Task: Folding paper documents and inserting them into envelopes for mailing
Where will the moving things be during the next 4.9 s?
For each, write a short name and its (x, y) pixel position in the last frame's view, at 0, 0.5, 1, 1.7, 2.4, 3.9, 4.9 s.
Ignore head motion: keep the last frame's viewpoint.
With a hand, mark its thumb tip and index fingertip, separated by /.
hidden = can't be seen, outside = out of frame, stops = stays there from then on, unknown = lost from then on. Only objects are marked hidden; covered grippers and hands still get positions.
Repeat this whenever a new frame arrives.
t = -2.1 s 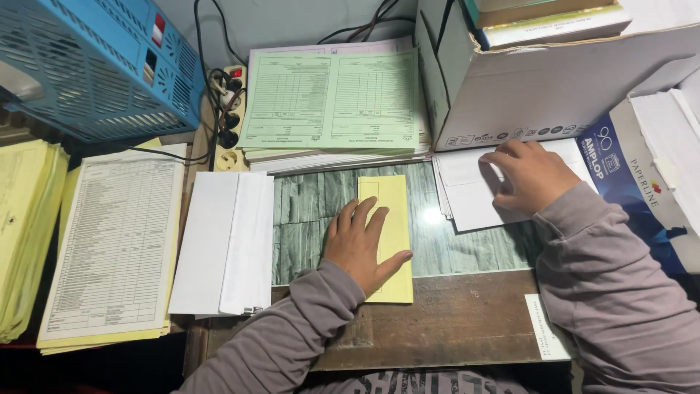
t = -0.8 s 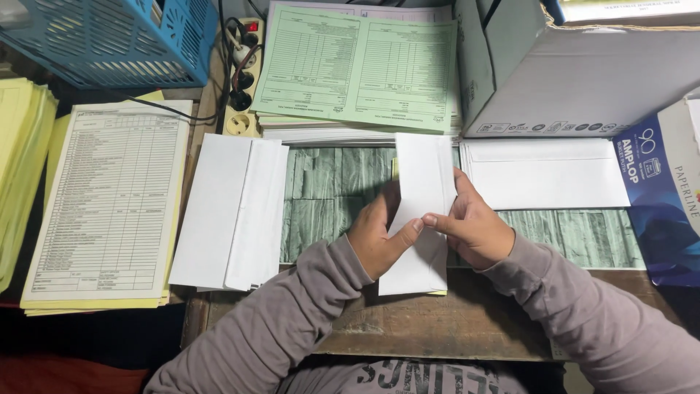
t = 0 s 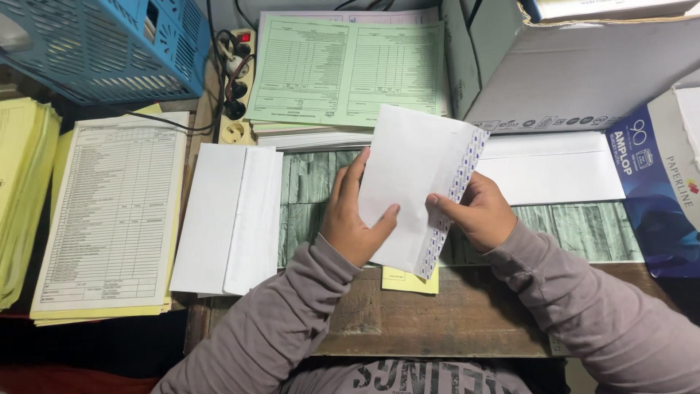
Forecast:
white envelope: (417, 188) (415, 196) (380, 188) (366, 178) (361, 173) (368, 175) (373, 181)
folded yellow form: (413, 271) (413, 271) (420, 236) (432, 244) (503, 209) (448, 190) (443, 194)
left hand: (395, 207)/(367, 147) (408, 229)/(367, 152) (370, 200)/(326, 142) (359, 186)/(322, 145) (368, 189)/(313, 143) (386, 201)/(325, 144) (395, 209)/(319, 145)
right hand: (427, 196)/(430, 179) (409, 208)/(416, 191) (433, 214)/(409, 209) (422, 255)/(392, 223) (566, 174)/(462, 160) (441, 191)/(446, 156) (434, 194)/(432, 185)

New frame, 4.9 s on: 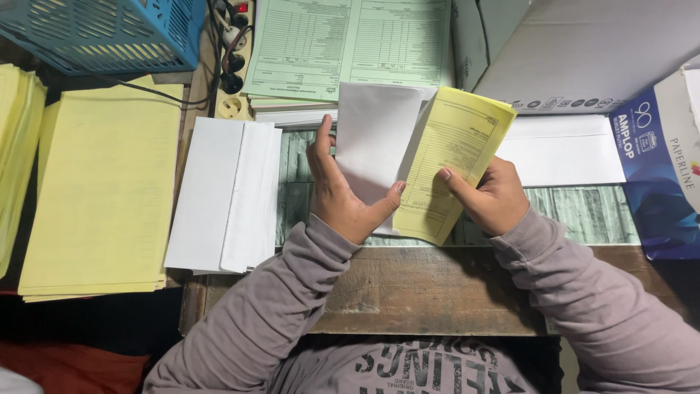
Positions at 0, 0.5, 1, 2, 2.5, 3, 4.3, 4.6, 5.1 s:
white envelope: (380, 153) (378, 155) (361, 148) (410, 163) (413, 168) (393, 158) (220, 201) (222, 196) (222, 196)
folded yellow form: (452, 166) (445, 172) (428, 154) (442, 177) hidden hidden hidden hidden hidden
green printed form: (348, 46) (348, 46) (348, 46) (348, 46) (348, 46) (348, 46) (343, 44) (341, 42) (373, 175)
left hand: (401, 183)/(324, 114) (406, 189)/(331, 117) (390, 178)/(315, 116) (420, 208)/(360, 131) (395, 180)/(353, 124) (394, 173)/(342, 114) (258, 231)/(195, 173) (260, 231)/(195, 189) (309, 211)/(335, 163)
right hand: (439, 169)/(438, 161) (437, 177)/(438, 172) (444, 178)/(446, 178) (439, 196)/(437, 205) (442, 186)/(428, 178) (453, 166)/(416, 186) (437, 106)/(421, 98) (430, 105)/(422, 97) (484, 241)/(456, 235)

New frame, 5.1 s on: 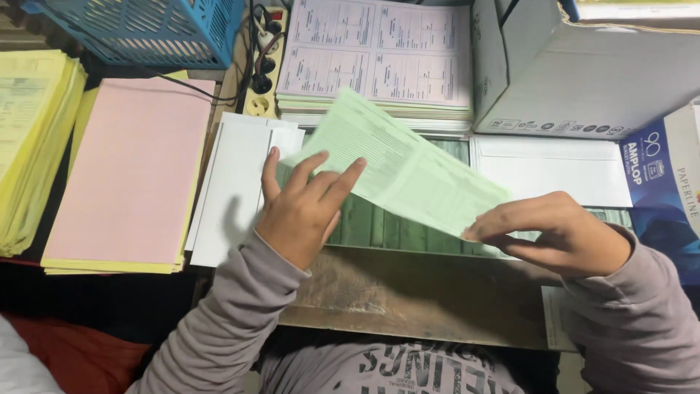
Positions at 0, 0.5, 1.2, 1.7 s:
green printed form: (399, 175) (464, 227) (449, 232) (419, 208)
left hand: (329, 207)/(361, 162) (374, 231)/(376, 175) (412, 263)/(419, 203) (392, 245)/(398, 185)
right hand: (498, 247)/(472, 239) (546, 163)/(545, 146) (516, 183)/(543, 132) (511, 183)/(506, 156)

